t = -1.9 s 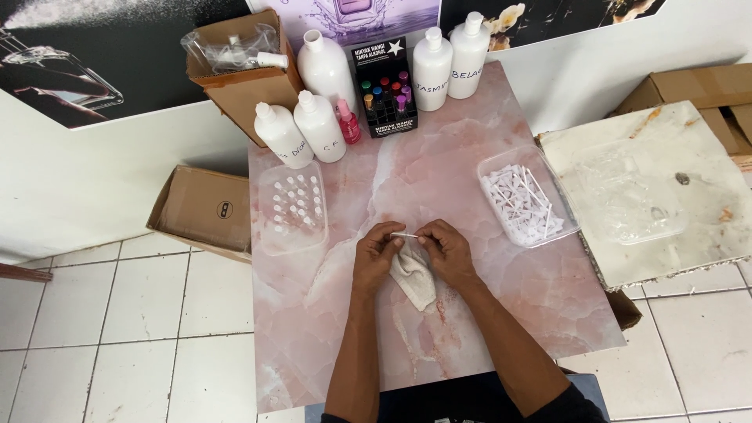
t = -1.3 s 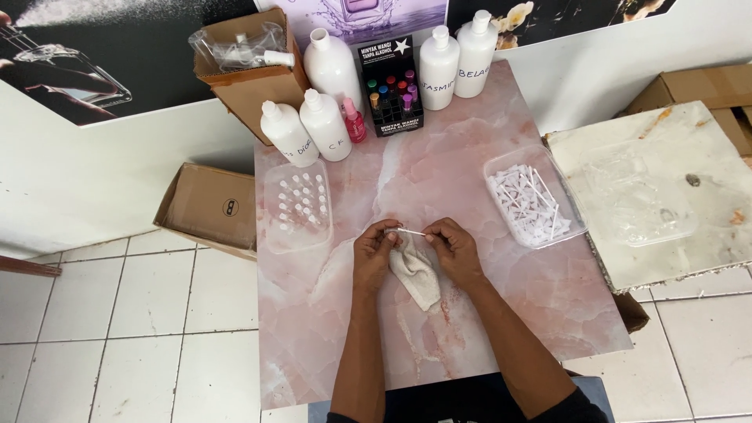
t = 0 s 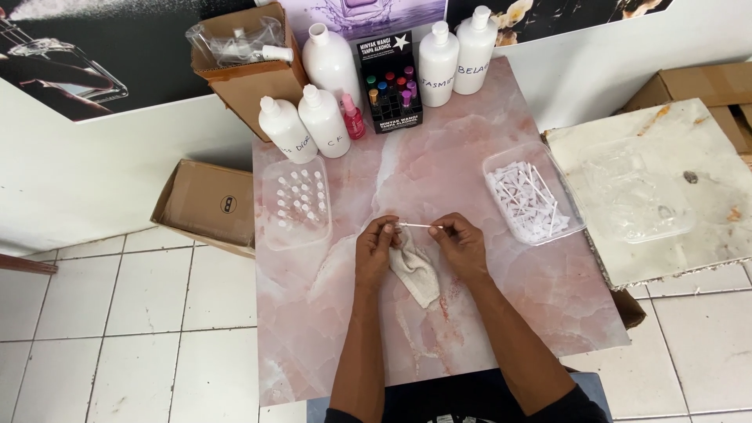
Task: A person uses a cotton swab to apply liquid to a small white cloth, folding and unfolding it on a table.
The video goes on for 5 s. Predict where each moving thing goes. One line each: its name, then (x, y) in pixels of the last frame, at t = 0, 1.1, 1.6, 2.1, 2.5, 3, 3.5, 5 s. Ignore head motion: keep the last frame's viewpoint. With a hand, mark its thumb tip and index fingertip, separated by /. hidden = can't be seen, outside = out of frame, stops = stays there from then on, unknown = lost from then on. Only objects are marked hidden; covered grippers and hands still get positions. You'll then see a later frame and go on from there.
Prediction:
right hand: (430, 227)/(431, 225) (436, 224)/(452, 212) (414, 228)/(412, 225) (411, 229)/(411, 230) (421, 233)/(415, 227) stops

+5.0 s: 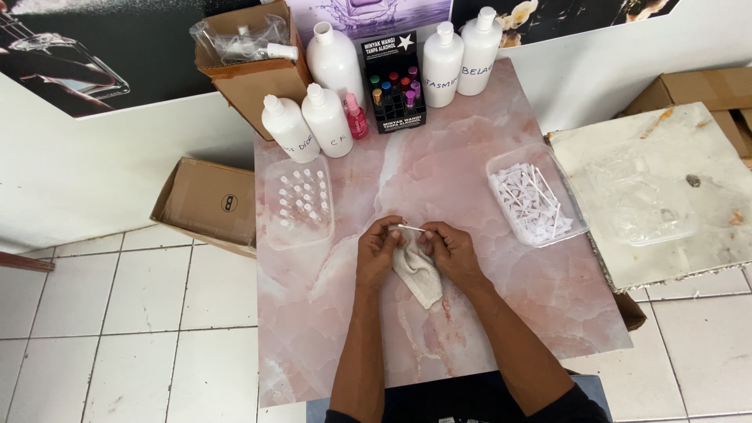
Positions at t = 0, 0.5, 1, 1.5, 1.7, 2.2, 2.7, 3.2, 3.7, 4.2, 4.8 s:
white cotton swab: (412, 228) (414, 227) (415, 231) (417, 230) (417, 228) (417, 230) (419, 234) (423, 228) (431, 232) (452, 222) (444, 228)
small clear glass vial: (395, 227) (394, 224) (397, 230) (397, 227) (395, 227) (401, 233) (399, 232) (403, 236) (410, 239) stops
left hand: (398, 231)/(400, 218) (399, 226)/(399, 209) (398, 226)/(401, 225) (399, 226)/(403, 220) (394, 221)/(400, 222) (412, 237)/(411, 224) (402, 232)/(403, 220) (416, 238)/(409, 224) (421, 241)/(419, 227) stops
right hand: (427, 232)/(418, 231) (428, 232)/(419, 231) (428, 234)/(418, 235) (428, 233)/(419, 234) (430, 230)/(420, 232) (429, 230)/(422, 228) (427, 233)/(417, 236) (430, 229)/(427, 227) (426, 231)/(421, 228) (458, 222)/(450, 220) (442, 227)/(438, 224)

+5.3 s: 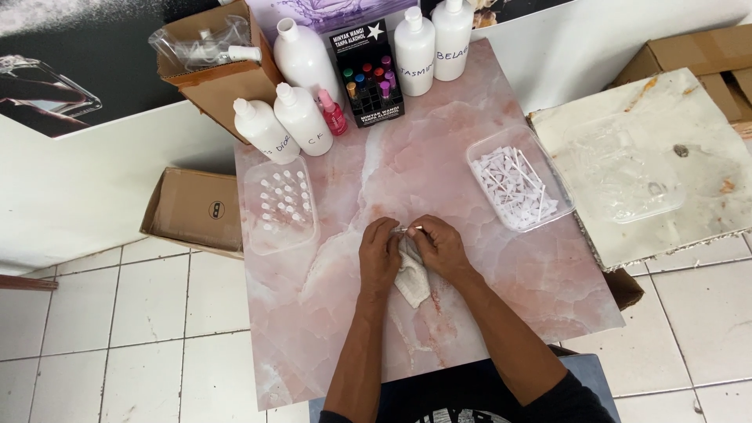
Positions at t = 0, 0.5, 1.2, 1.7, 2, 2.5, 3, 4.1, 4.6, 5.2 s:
white cotton swab: (412, 229) (416, 224) (428, 207) stops
small white cloth: (412, 277) (412, 277) (412, 277) (398, 264) (410, 245) (382, 235) (372, 230) (384, 238) (392, 240) (406, 234)
small clear glass vial: (397, 233) (396, 231) (369, 227) (366, 227) (370, 224) hidden hidden hidden hidden (367, 224)
left hand: (396, 233)/(397, 222) (402, 233)/(399, 223) (379, 226)/(370, 216) (375, 224)/(363, 214) (381, 225)/(367, 212) (390, 228)/(392, 223) (372, 229)/(377, 215) (379, 225)/(382, 220) (387, 231)/(383, 217) (365, 225)/(361, 208)
right hand: (411, 227)/(407, 234) (420, 221)/(411, 224) (435, 211)/(429, 204) (388, 271)/(392, 251) (419, 228)/(417, 225) (386, 225)/(382, 218) (385, 227)/(374, 213) (399, 232)/(380, 224) (398, 226)/(385, 216) (419, 228)/(412, 215)

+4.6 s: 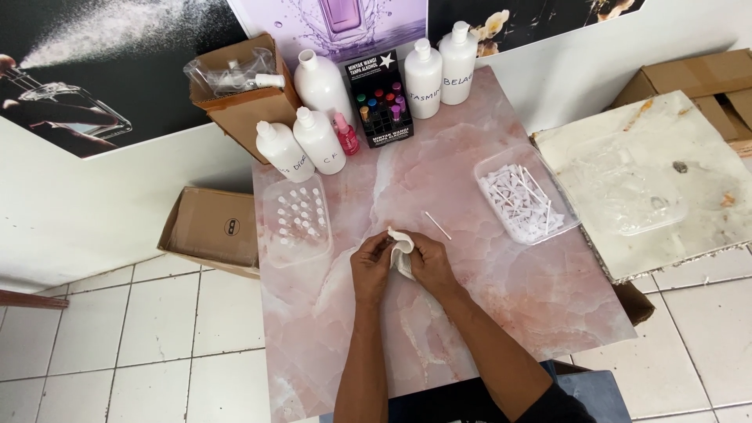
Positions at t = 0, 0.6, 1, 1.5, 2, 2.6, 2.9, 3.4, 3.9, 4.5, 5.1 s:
small white cloth: (402, 251) (415, 245) (408, 244) (418, 249) (414, 266) stops
small clear glass vial: hidden (376, 239) (371, 241) (387, 250) (397, 254) hidden hidden hidden hidden hidden (494, 193)
left hand: (395, 246)/(391, 233) (374, 240)/(370, 223) (372, 241)/(368, 224) (386, 242)/(386, 230) (411, 250)/(406, 234) (405, 242)/(390, 228) (482, 223)/(482, 220) (517, 205)/(516, 205) (512, 205)/(514, 204) (509, 201)/(514, 199) (501, 186)/(485, 164)
right hand: (406, 241)/(393, 231) (426, 243)/(419, 230) (404, 278)/(405, 240) (399, 289)/(400, 260) (407, 283)/(406, 263) (433, 271)/(428, 267) (493, 237)/(486, 232) (525, 200)/(526, 199) (531, 208)/(522, 204) (527, 203)/(521, 197) (502, 186)/(502, 179)

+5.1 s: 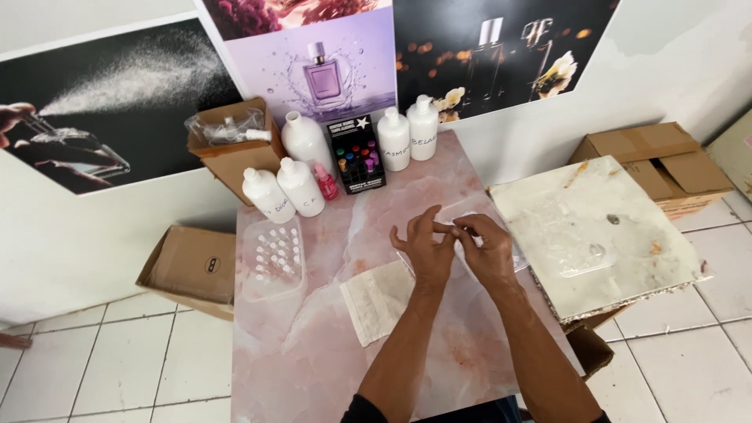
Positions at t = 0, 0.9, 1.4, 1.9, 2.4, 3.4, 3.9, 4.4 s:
small clear glass vial: (449, 234) (358, 268) (361, 268) (377, 264) (372, 270) (369, 281) stops
small white vial cap: (457, 229) (361, 261) (360, 261) (376, 259) (371, 265) (366, 274) stops
left hand: (455, 229)/(440, 209) (367, 264)/(344, 240) (368, 272)/(355, 249) (343, 282)/(343, 269) (377, 283)/(362, 269) (377, 287)/(369, 276) stops
right hand: (453, 227)/(452, 222) (359, 262)/(359, 260) (367, 264)/(360, 262) (377, 261)/(375, 255) (373, 266)/(372, 260) (369, 276)/(365, 275) stops

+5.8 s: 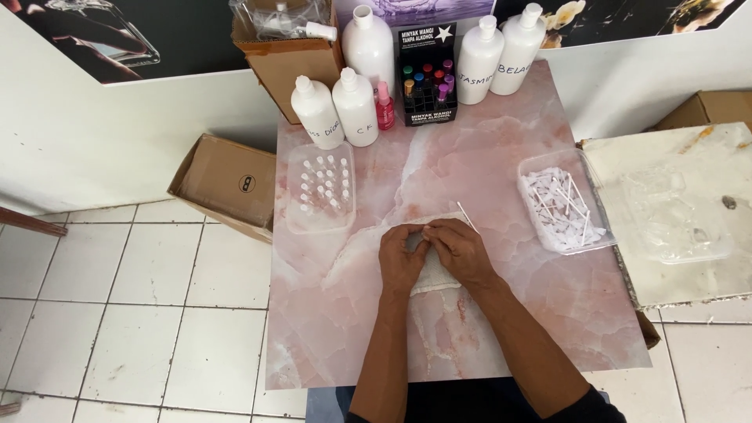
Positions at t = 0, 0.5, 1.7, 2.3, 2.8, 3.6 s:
small clear glass vial: (423, 235) (411, 230) (316, 206) hidden hidden hidden
small white vial cap: (424, 228) (409, 224) (314, 200) hidden hidden hidden
left hand: (429, 238)/(422, 230) (418, 233)/(412, 221) (297, 217)/(280, 201) (312, 216)/(308, 204) (314, 215)/(311, 203) (341, 212)/(342, 204)
right hand: (429, 234)/(426, 233) (413, 227)/(410, 224) (322, 202)/(318, 202) (330, 209)/(330, 211) (330, 206)/(333, 212) (369, 205)/(359, 204)

